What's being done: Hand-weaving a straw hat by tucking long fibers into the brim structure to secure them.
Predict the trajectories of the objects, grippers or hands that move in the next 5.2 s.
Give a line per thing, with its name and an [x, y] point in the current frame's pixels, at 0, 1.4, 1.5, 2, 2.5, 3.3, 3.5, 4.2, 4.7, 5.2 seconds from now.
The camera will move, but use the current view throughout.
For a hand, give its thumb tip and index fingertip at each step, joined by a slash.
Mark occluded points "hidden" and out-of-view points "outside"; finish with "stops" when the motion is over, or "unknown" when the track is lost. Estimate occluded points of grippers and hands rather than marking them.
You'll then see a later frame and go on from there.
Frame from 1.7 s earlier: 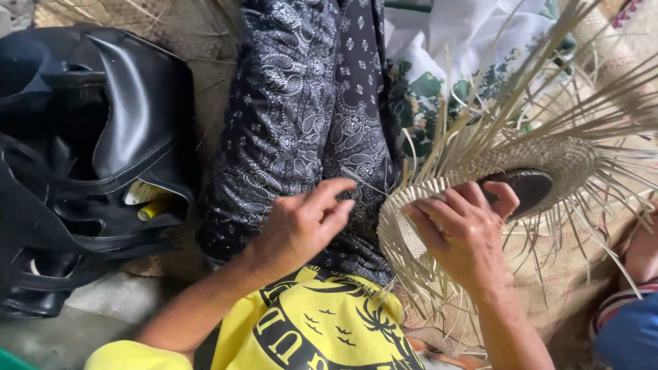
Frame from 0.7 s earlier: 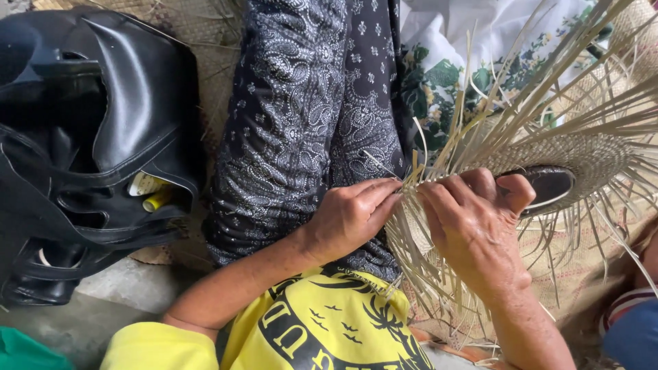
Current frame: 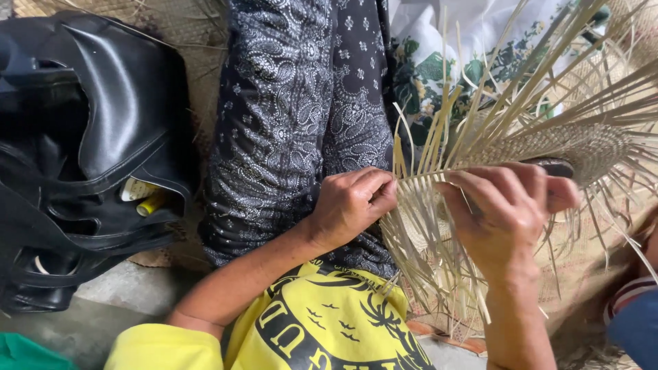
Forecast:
left hand: [386, 185]/[388, 185] [396, 191]/[392, 189] [398, 191]/[391, 190] [405, 186]/[404, 177] [403, 177]/[408, 170] [414, 177]/[413, 168] [420, 191]/[415, 179] [415, 180]/[418, 170] [416, 186]/[418, 172] [424, 181]/[421, 172]
right hand: [447, 173]/[454, 175] [402, 183]/[399, 175] [404, 188]/[402, 175] [420, 169]/[407, 166] [421, 169]/[409, 173] [434, 167]/[424, 164] [449, 177]/[432, 156] [434, 170]/[426, 166] [429, 177]/[425, 168] [437, 169]/[427, 171]

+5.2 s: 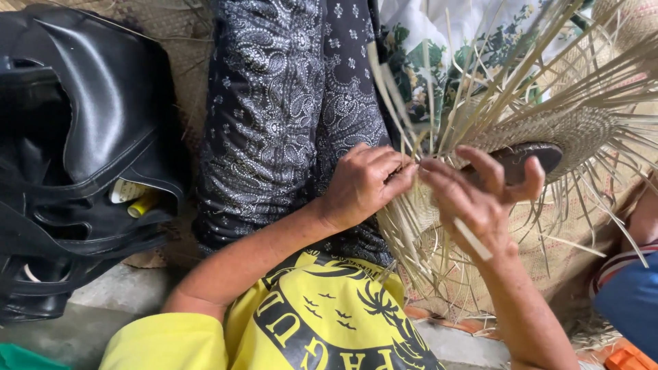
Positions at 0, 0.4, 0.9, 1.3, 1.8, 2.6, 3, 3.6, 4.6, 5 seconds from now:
partly woven straw hat with dark disc: [502, 164] [511, 158] [510, 167] [515, 162] [511, 159] [525, 139] [539, 138] [526, 149] [503, 144] [486, 147]
left hand: [413, 173]/[410, 163] [418, 167]/[411, 165] [425, 167]/[417, 168] [430, 172]/[415, 139] [443, 159]/[446, 153] [433, 153]/[438, 142] [453, 150]/[455, 141] [409, 155]/[407, 147] [391, 160]/[389, 161] [384, 167]/[389, 170]
right hand: [425, 160]/[415, 163] [452, 149]/[452, 146] [423, 225]/[422, 214] [540, 266]/[533, 239] [417, 208]/[419, 192] [442, 147]/[446, 140] [440, 162]/[445, 160] [509, 174]/[517, 160] [442, 175]/[440, 169] [418, 165]/[406, 165]

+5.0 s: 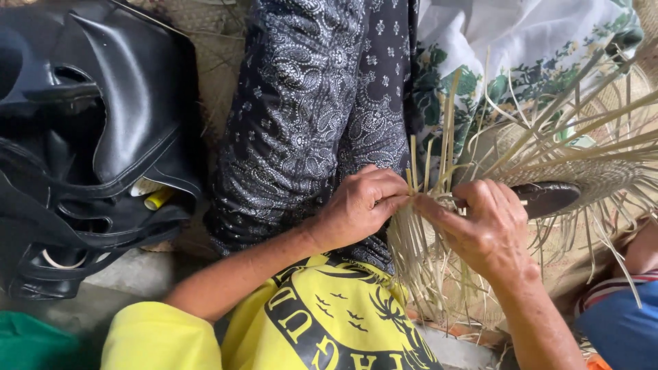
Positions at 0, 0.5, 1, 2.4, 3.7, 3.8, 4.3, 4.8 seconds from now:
partly woven straw hat with dark disc: [514, 195] [512, 194] [517, 195] [530, 202] [538, 203] stops
left hand: [407, 198]/[412, 201] [405, 194]/[407, 193] [404, 198]/[415, 202] [422, 201]/[424, 197] [438, 201]/[438, 192] [436, 200]/[439, 190] [436, 189]/[428, 194] [437, 194]/[427, 195]
right hand: [440, 198]/[428, 197] [422, 201]/[417, 205] [419, 209]/[414, 205] [443, 199]/[431, 186] [456, 201]/[450, 188] [456, 199]/[450, 189] [444, 230]/[435, 217] [466, 162]/[453, 170]

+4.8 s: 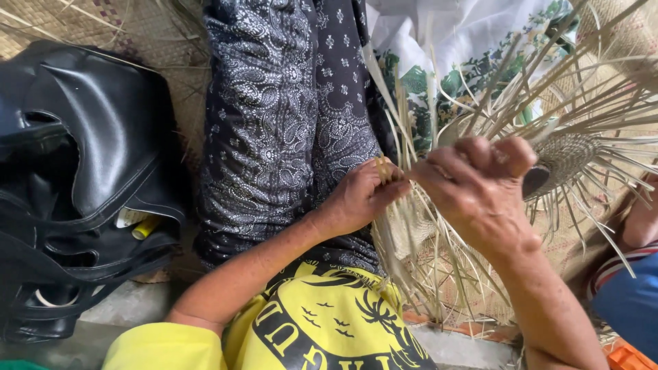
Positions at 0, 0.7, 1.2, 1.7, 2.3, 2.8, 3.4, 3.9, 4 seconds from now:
partly woven straw hat with dark disc: [499, 181] [499, 179] [500, 182] [501, 184] [514, 181] [509, 180] [517, 184] stops
left hand: [406, 188]/[398, 191] [405, 183]/[397, 185] [409, 183]/[404, 181] [417, 187]/[408, 185] [423, 186]/[417, 187] [429, 187]/[419, 182] [436, 179]/[429, 176] [438, 182]/[439, 177] [440, 182]/[441, 177]
right hand: [425, 154]/[413, 163] [425, 197]/[424, 181] [422, 208]/[416, 206] [428, 184]/[429, 178] [438, 179]/[430, 171] [437, 178]/[437, 172] [455, 191]/[445, 186] [452, 185]/[451, 175] [451, 187]/[454, 173]

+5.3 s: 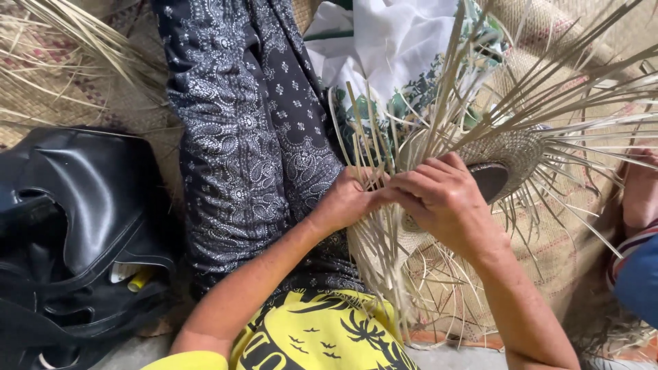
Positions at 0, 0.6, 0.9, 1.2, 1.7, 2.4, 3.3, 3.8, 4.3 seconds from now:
left hand: [402, 190]/[394, 193] [395, 185]/[386, 191] [392, 184]/[385, 189] [394, 184]/[384, 180] [350, 217]/[353, 202] [363, 213]/[367, 234] [377, 206]/[374, 201] [391, 202]/[385, 199] [384, 203]/[382, 202]
right hand: [392, 192]/[395, 187] [403, 172]/[407, 173] [404, 219]/[401, 219] [371, 245]/[350, 241] [370, 282]/[356, 278] [397, 283]/[382, 286] [466, 193]/[449, 211] [505, 187]/[487, 196] [459, 208]/[461, 211]

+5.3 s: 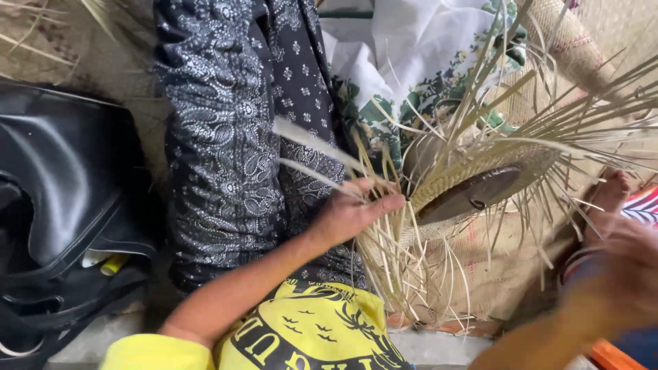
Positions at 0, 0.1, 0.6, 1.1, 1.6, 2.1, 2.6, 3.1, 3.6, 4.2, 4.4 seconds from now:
partly woven straw hat with dark disc: [466, 191] [466, 195] [454, 194] [456, 199] [459, 203] [470, 208] [445, 204] [442, 208] stops
left hand: [403, 207]/[395, 198] [412, 204]/[395, 210] [399, 205]/[392, 200] [393, 202]/[386, 194] [399, 212]/[391, 203] [366, 228]/[380, 214] [344, 227]/[341, 221] [342, 228]/[345, 226] [337, 216]/[337, 216] [345, 226]/[351, 222] [353, 231]/[353, 227]
right hand: [606, 271]/[611, 275] [475, 224]/[489, 212] [400, 206]/[394, 197] [393, 212]/[396, 203] [401, 217]/[399, 214] [285, 296]/[271, 291] [445, 215]/[451, 206] [356, 233]/[350, 226] [349, 237]/[348, 232] [360, 239]/[351, 231] [357, 229]/[352, 222]

